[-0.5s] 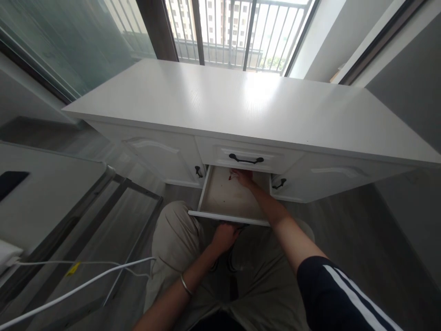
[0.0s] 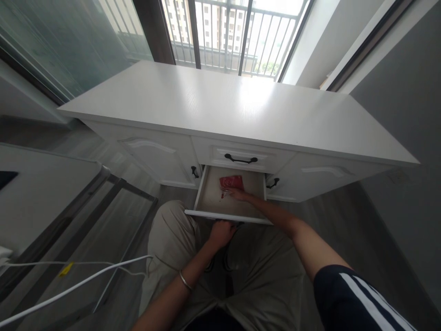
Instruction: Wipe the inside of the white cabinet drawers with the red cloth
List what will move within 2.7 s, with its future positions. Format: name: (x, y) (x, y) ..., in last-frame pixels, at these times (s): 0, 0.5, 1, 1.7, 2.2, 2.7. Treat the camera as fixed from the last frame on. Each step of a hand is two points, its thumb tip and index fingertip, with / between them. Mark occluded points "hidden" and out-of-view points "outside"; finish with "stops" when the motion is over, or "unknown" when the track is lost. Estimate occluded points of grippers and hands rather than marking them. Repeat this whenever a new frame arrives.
red cloth: (232, 185) (227, 204) (227, 200) (250, 177) (250, 176) (244, 212)
right hand: (227, 195)/(221, 191) (228, 218)/(221, 215) (230, 206)/(223, 205) (247, 180)/(242, 171) (247, 185)/(241, 178) (242, 217)/(243, 218)

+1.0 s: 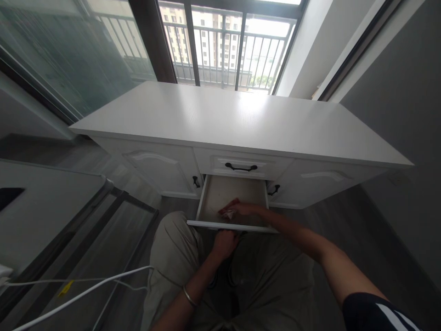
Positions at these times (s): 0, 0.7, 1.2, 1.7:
red cloth: (229, 209) (251, 184) (250, 183) (247, 220)
right hand: (232, 214)/(225, 213) (248, 187)/(242, 179) (248, 192)/(242, 185) (245, 225)/(245, 226)

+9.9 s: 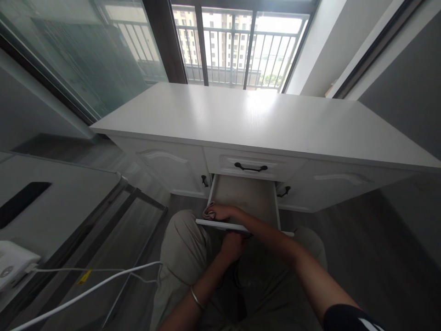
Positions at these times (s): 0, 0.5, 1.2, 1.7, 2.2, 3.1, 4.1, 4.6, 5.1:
red cloth: (211, 212) (228, 216) (263, 223) (262, 222) (270, 217) (328, 213) (336, 218) stops
white drawer with black handle: (243, 205) (243, 205) (242, 206) (243, 206) (242, 206) hidden (243, 187) stops
right hand: (214, 218)/(207, 220) (240, 225)/(235, 226) (273, 229)/(266, 228) (276, 227)/(265, 224) (283, 224)/(276, 219) (337, 221)/(334, 209) (359, 234)/(351, 218) (359, 233)/(345, 217) (350, 228)/(344, 214)

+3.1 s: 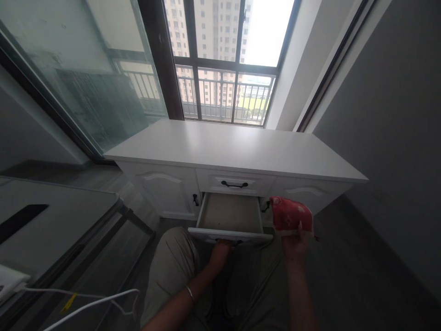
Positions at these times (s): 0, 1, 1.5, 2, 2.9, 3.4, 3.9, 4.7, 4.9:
red cloth: (291, 216) (296, 220) (297, 222) (298, 220) (298, 227) (286, 226) (273, 231) (249, 167) (244, 153)
right hand: (299, 222)/(297, 213) (312, 230)/(308, 219) (313, 230)/(305, 219) (308, 227)/(304, 217) (306, 234)/(305, 224) (293, 234)/(292, 226) (282, 236)/(279, 230) unknown

